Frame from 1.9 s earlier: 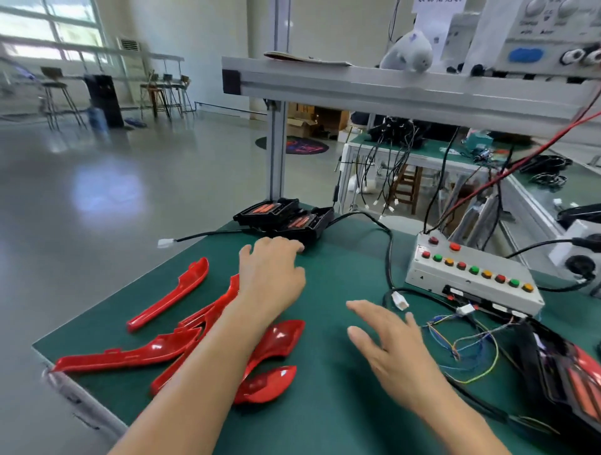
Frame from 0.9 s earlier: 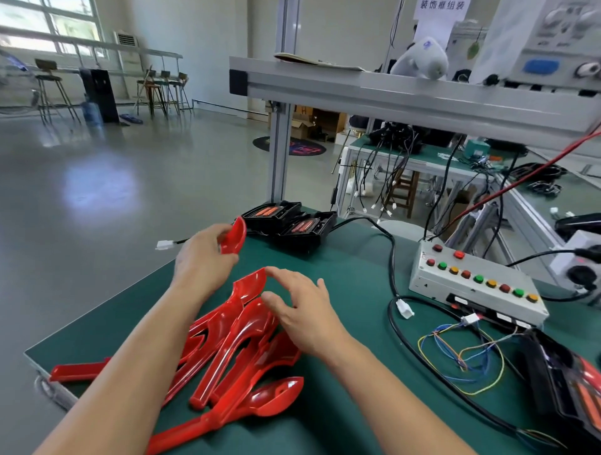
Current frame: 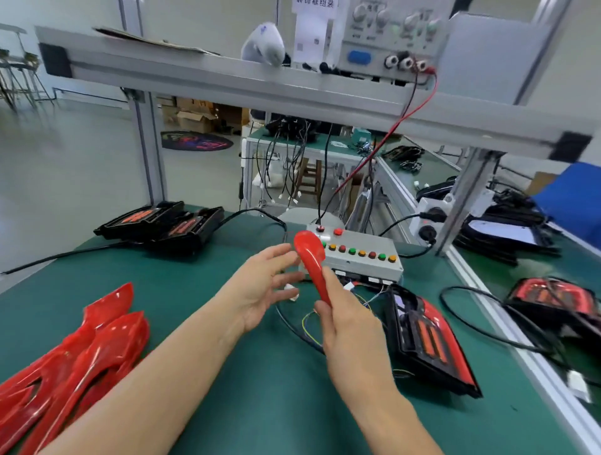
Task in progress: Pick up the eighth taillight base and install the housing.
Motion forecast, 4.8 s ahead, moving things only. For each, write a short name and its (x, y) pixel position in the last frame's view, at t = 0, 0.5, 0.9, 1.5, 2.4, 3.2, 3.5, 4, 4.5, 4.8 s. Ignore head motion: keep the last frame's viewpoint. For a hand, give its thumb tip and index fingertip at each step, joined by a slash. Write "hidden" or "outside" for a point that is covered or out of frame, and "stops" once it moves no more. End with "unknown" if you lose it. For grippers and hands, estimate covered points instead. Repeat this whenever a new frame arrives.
red curved plastic housing piece: (315, 265) (426, 295) (430, 305) (409, 321) (395, 327) (395, 322) (393, 319) (390, 324) (393, 318) (393, 318)
black and red taillight base: (430, 340) (408, 327) (416, 340) (418, 331) (417, 323) (415, 322) (416, 324) (410, 322) (416, 319) (417, 320)
left hand: (299, 259)/(304, 249) (408, 284)/(408, 288) (396, 306)/(413, 307) (375, 273)/(392, 283) (390, 286)/(381, 273) (381, 273)/(370, 258) (366, 268)/(369, 261) (377, 280)/(363, 262) (380, 275)/(369, 260) (382, 278)/(374, 265)
right hand: (317, 295)/(320, 252) (435, 317)/(429, 303) (439, 323)/(433, 307) (405, 345)/(405, 304) (424, 344)/(418, 320) (392, 361)/(393, 326) (405, 365)/(400, 329) (401, 364)/(401, 334) (416, 365)/(400, 348) (409, 366)/(402, 353)

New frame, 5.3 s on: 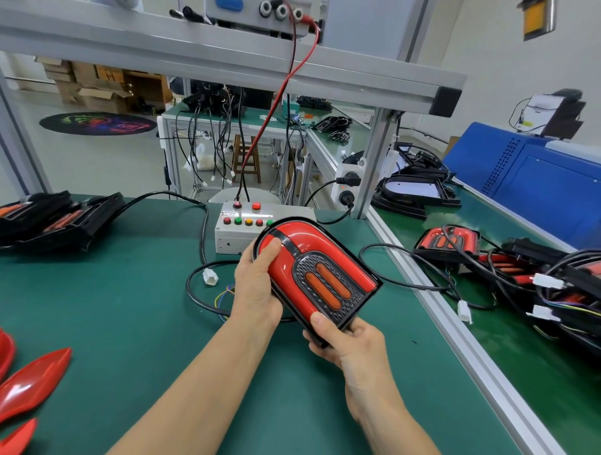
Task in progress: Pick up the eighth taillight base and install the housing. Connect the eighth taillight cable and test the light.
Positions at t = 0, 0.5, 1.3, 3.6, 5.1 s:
red curved plastic housing piece: (288, 281) (303, 263) (335, 270) (404, 264) (449, 207)
black and red taillight base: (316, 278) (332, 265) (360, 294) (429, 285) (482, 220)
black taillight cable with white plug: (190, 294) (190, 294) (190, 294) (175, 282) (238, 276)
left hand: (283, 242)/(278, 236) (322, 283)/(313, 255) (331, 274)/(345, 256) (149, 199)/(168, 192) (231, 250)/(242, 236)
right hand: (310, 318)/(315, 308) (328, 312)/(320, 300) (424, 277)/(349, 271) (519, 293)/(459, 263) (547, 211)/(471, 206)

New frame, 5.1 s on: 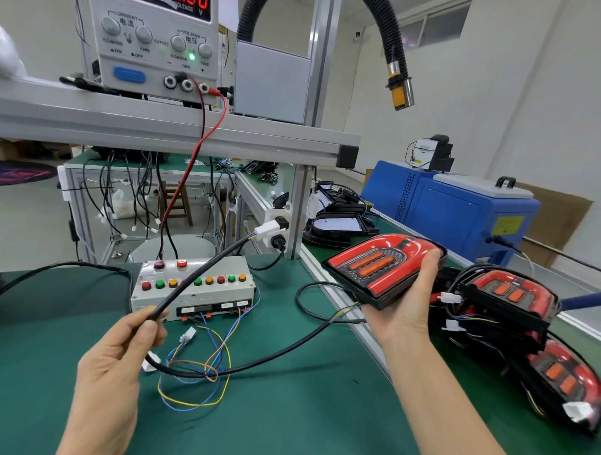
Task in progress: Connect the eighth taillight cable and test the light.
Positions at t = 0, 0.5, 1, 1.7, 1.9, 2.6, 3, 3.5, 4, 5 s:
red curved plastic housing piece: (362, 250) (337, 299) (327, 329) (322, 332) (317, 337) stops
black and red taillight base: (383, 267) (361, 313) (356, 336) (333, 340) (328, 338) stops
black taillight cable with white plug: (155, 361) (159, 366) (167, 374) (224, 359) (272, 365) (227, 356) (202, 421) (180, 432) (187, 443) outside
white test connector with colored wires: (188, 335) (188, 335) (188, 335) (188, 335) (188, 335) (188, 335) (188, 335) (185, 299) (210, 313) (207, 340)
left hand: (149, 326)/(160, 309) (151, 325)/(161, 309) (175, 335)/(189, 323) (227, 335)/(248, 325) (266, 370)/(278, 354) (146, 390)/(186, 378) (164, 326)/(177, 322) (178, 311)/(179, 312) (202, 318)/(212, 308) (197, 337)/(208, 338)
right hand: (433, 248)/(381, 245) (395, 287)/(351, 292) (368, 304)/(358, 326) (322, 310)/(319, 303) (329, 284)/(318, 284) (401, 241)/(394, 241) (349, 255)/(338, 249) (312, 268)/(306, 298) (244, 304)/(237, 291) (218, 346)/(210, 330)

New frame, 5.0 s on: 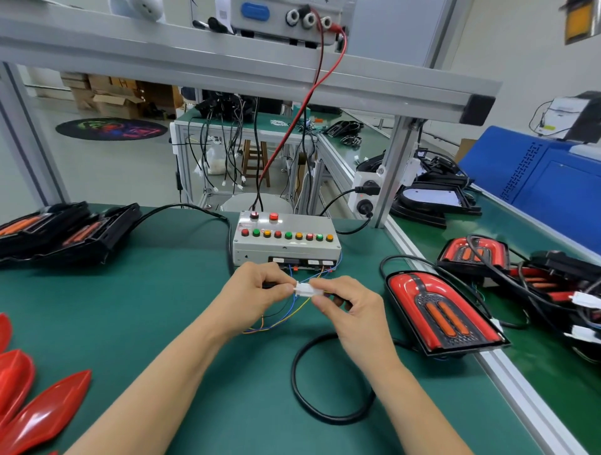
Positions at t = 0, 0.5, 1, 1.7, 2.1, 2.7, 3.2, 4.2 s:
red curved plastic housing piece: (412, 309) (412, 309) (412, 309) (416, 284) (403, 271) stops
black and red taillight base: (441, 312) (441, 312) (441, 312) (464, 295) (445, 289) (432, 284) (447, 284) (437, 284)
black taillight cable with white plug: (310, 409) (327, 409) (324, 403) stops
white test connector with colored wires: (303, 290) (329, 271) (322, 291) stops
left hand: (291, 286)/(302, 288) (330, 364)/(324, 361) (275, 347)/(299, 344) (284, 336)/(300, 333) (288, 317)/(303, 322) (236, 251)/(238, 223) (229, 256)/(240, 223) (230, 252)/(244, 224)
right hand: (311, 298)/(306, 281) (337, 273)/(333, 266) (445, 284)/(463, 274) (458, 301)/(443, 294) (466, 292)/(436, 286) (459, 289)/(430, 283) (467, 293)/(434, 280) (466, 294)/(434, 284)

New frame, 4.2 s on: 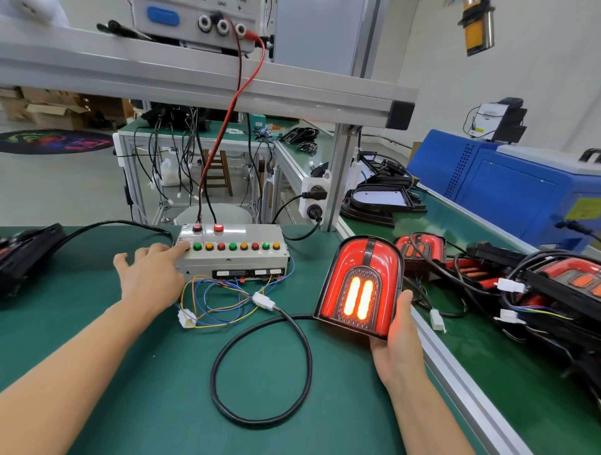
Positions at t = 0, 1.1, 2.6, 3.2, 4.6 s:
left hand: (167, 269)/(184, 238) (204, 266)/(207, 225) (293, 275)/(263, 237) (291, 278)/(265, 240) (285, 277)/(267, 242)

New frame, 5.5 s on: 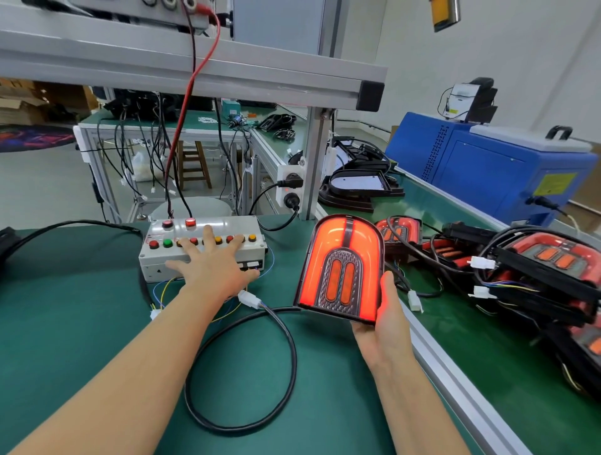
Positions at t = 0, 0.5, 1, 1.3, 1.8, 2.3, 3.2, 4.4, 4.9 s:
red curved plastic housing piece: (317, 258) (318, 259) (318, 258) (317, 259) (315, 258) (315, 267) (311, 285) hidden (312, 284)
black and red taillight base: (342, 269) (342, 269) (341, 268) (341, 269) (338, 267) (338, 275) (335, 290) (340, 288) (340, 288)
left hand: (257, 268)/(240, 233) (258, 264)/(241, 231) (256, 262)/(243, 230) (254, 260)/(243, 228) (249, 262)/(243, 228) (248, 261)/(244, 228) (241, 258)/(244, 227) (236, 255)/(244, 228) (231, 259)/(243, 222)
right hand: (382, 272)/(359, 266) (384, 271)/(358, 265) (385, 269)/(360, 265) (382, 271)/(357, 264) (380, 269)/(356, 264) (377, 276)/(353, 272) (366, 285)/(349, 286) (285, 278)/(283, 270) (252, 309)/(247, 287)

